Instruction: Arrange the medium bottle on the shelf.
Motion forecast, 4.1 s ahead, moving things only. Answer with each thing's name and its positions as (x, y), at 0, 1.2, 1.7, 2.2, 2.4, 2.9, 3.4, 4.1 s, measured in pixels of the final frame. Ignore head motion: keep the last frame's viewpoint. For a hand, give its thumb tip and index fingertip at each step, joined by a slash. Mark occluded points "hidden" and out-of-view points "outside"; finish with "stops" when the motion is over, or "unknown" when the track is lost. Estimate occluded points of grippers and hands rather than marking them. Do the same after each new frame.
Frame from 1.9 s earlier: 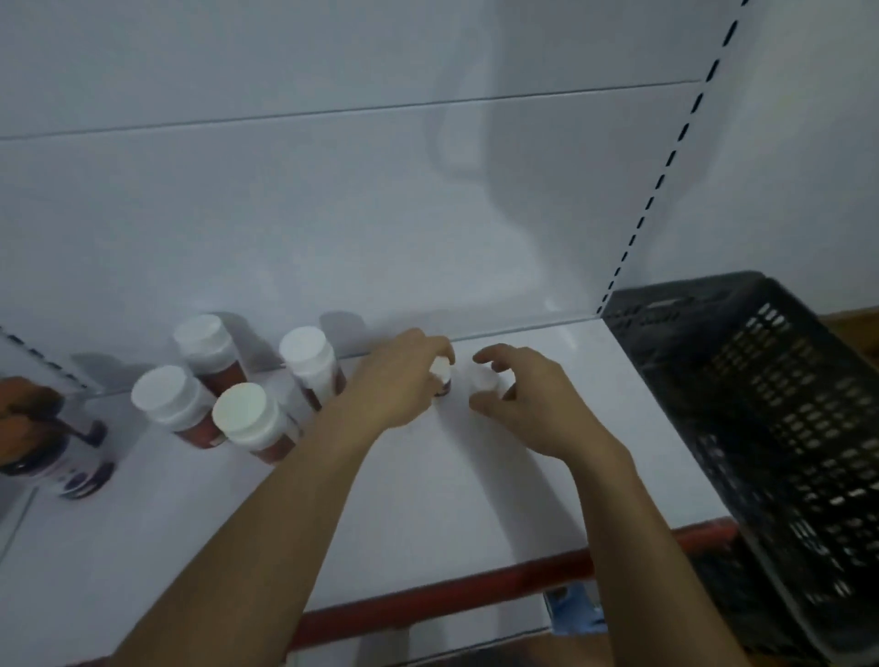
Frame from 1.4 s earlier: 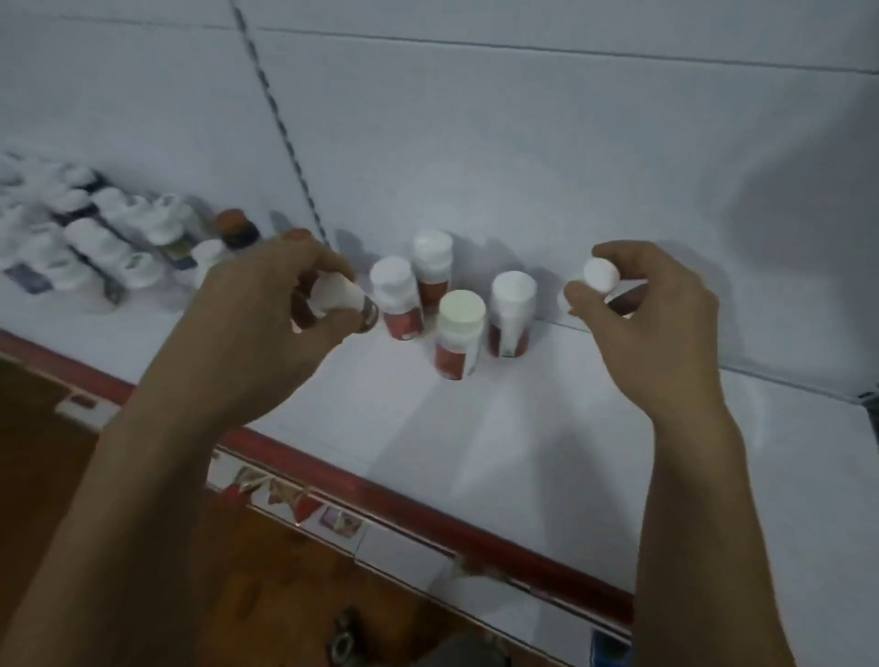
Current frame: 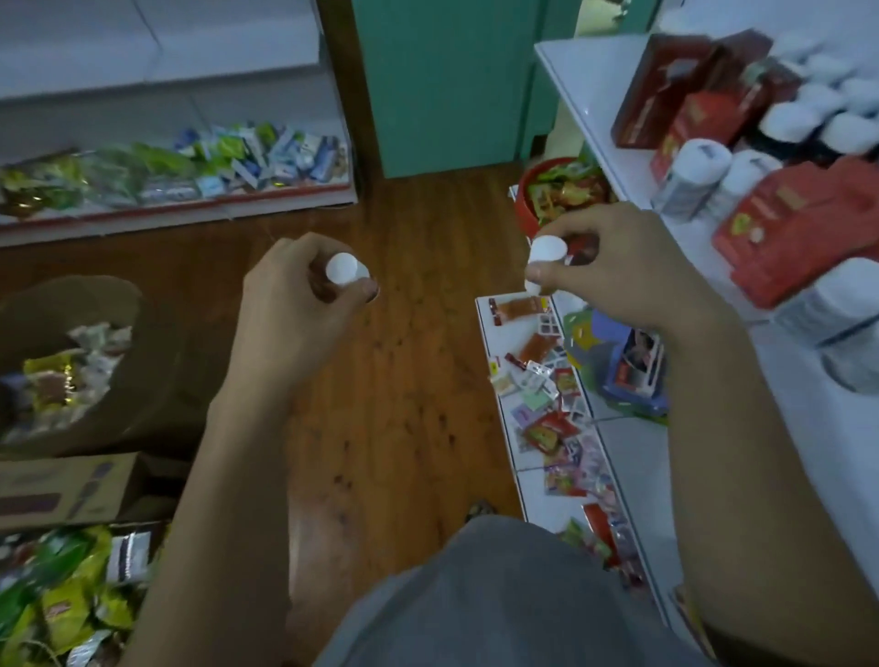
small white-capped bottle: (345, 271) outside outside outside outside (703, 10) (702, 16) (693, 2)
small white-capped bottle: (544, 260) (624, 56) (714, 27) (717, 45) (718, 52) (720, 68) (716, 54) (716, 54)
left hand: (374, 282)/(354, 262) (551, 14)/(553, 1) (666, 5)/outside outside outside (711, 35)/(730, 27) (705, 39)/(721, 38) (674, 36)/(688, 35)
right hand: (526, 272)/(531, 256) (623, 56)/(639, 42) (706, 44)/(739, 18) (718, 71)/(764, 49) (717, 37)/(758, 17) (711, 81)/(733, 80) (692, 75)/(738, 65) (661, 59)/(693, 33)

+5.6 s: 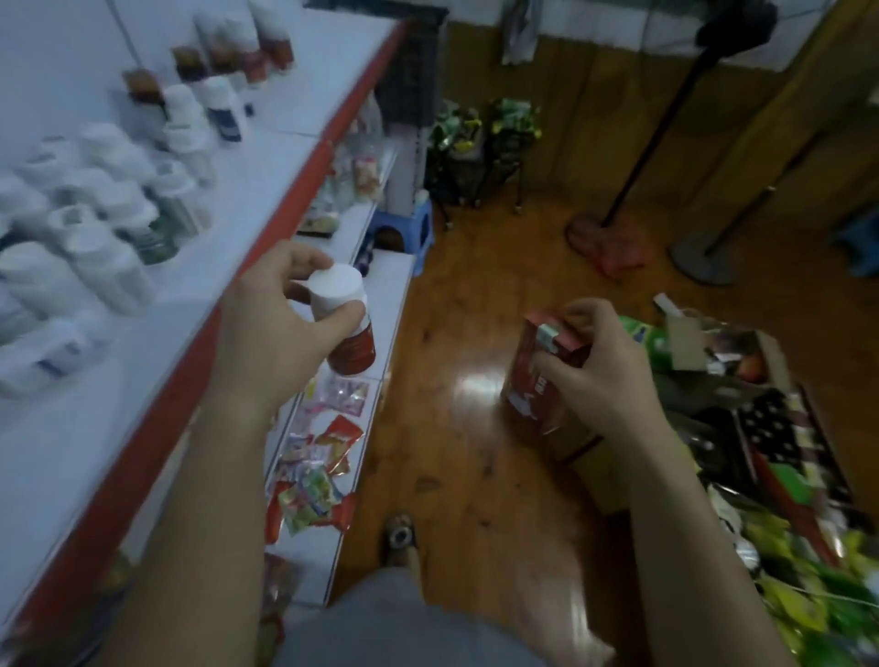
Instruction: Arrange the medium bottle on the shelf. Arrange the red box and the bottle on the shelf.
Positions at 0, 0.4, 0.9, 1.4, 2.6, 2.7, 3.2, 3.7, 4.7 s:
medium white bottle with red label: (343, 318) (388, 146) (312, 66) (272, 54) hidden hidden hidden hidden hidden
dark red box: (544, 371) (524, 197) (370, 45) (304, 33) hidden hidden hidden hidden hidden
left hand: (362, 305)/(334, 269) (403, 128)/(384, 95) (323, 38)/(303, 15) (282, 30)/(260, 11) outside outside unknown
right hand: (535, 349)/(565, 305) (518, 172)/(544, 139) (363, 17)/outside (303, 7)/outside outside outside unknown

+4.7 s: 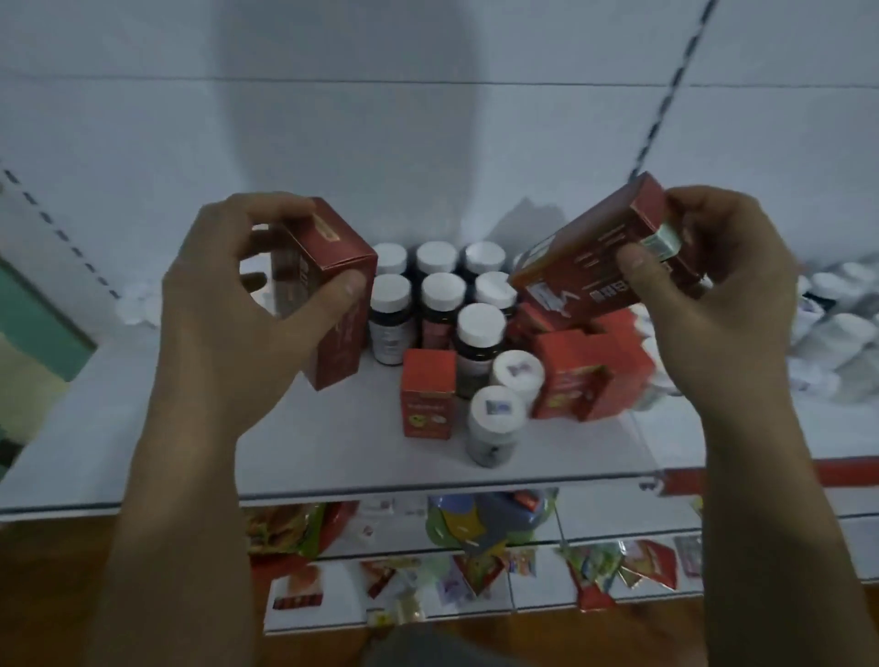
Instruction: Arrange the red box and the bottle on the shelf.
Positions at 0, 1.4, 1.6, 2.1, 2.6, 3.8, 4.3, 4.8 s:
dark red box: (325, 292) outside outside outside outside stops
dark red box: (602, 257) outside outside outside outside hidden hidden hidden
left hand: (352, 274)/(307, 206) outside outside outside outside unknown
right hand: (637, 251)/(668, 209) outside outside outside outside outside unknown

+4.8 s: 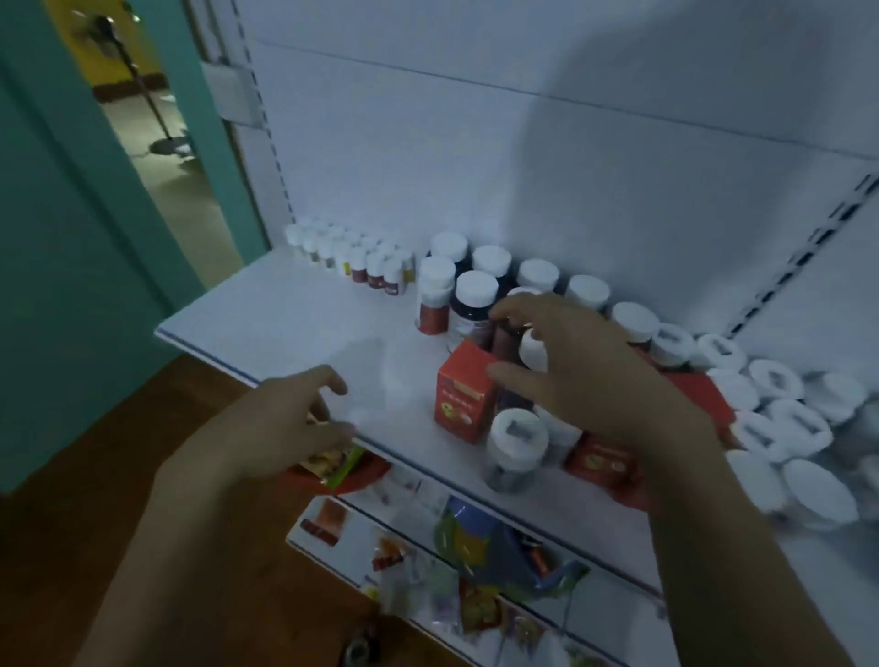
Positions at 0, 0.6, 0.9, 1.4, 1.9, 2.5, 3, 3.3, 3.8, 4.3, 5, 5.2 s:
medium white bottle with red label: (434, 294) (425, 273) (388, 283) (646, 407) outside outside outside outside stops
bright red box with yellow cartoon: (467, 391) (463, 331) (536, 295) outside hidden hidden outside outside stops
left hand: (360, 425)/(356, 393) (447, 287)/(448, 268) (408, 289)/(408, 262) (632, 364)/(639, 328) outside unknown
right hand: (491, 369)/(493, 317) (451, 334)/(475, 281) (541, 279)/(581, 231) outside unknown

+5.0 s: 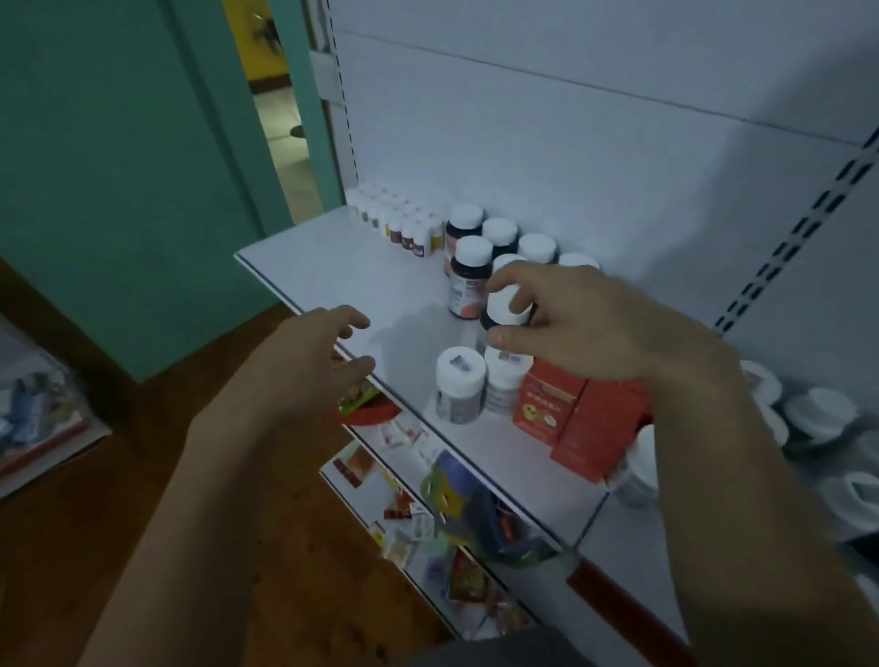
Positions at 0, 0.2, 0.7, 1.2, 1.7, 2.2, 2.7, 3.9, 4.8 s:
dark bottle with white cap and pink label: (463, 227) (463, 227) (458, 234) (452, 241) (520, 167) outside hidden hidden hidden
dark bottle with white cap and pink label: (470, 276) (470, 276) (464, 270) (460, 269) (693, 251) hidden hidden hidden hidden
left hand: (375, 361)/(369, 323) (399, 303)/(402, 272) (445, 231)/(477, 197) (455, 230)/(477, 213) (532, 133)/(565, 118) outside unknown
right hand: (487, 332)/(484, 287) (488, 316)/(493, 280) (460, 253)/(481, 229) (449, 249)/(471, 228) (680, 213)/(749, 171) unknown

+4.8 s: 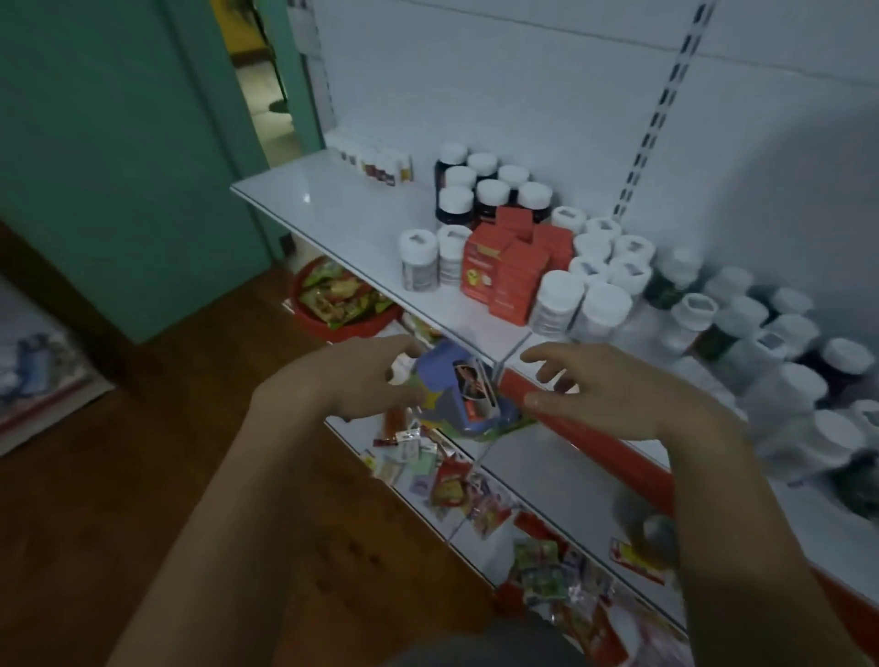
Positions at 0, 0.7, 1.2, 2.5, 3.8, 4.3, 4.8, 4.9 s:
dark bottle with white cap and red label: (450, 160) (450, 160) (443, 169) (620, 258) hidden hidden hidden hidden
dark bottle with white cap and red label: (460, 179) (460, 179) (447, 198) (728, 529) hidden hidden hidden hidden
left hand: (430, 391)/(426, 347) (340, 209)/(345, 181) (442, 156)/(464, 124) (638, 252)/(689, 216) unknown
right hand: (520, 394)/(516, 350) (422, 176)/(424, 161) (437, 180)/(462, 173) (750, 477)/(834, 487) unknown

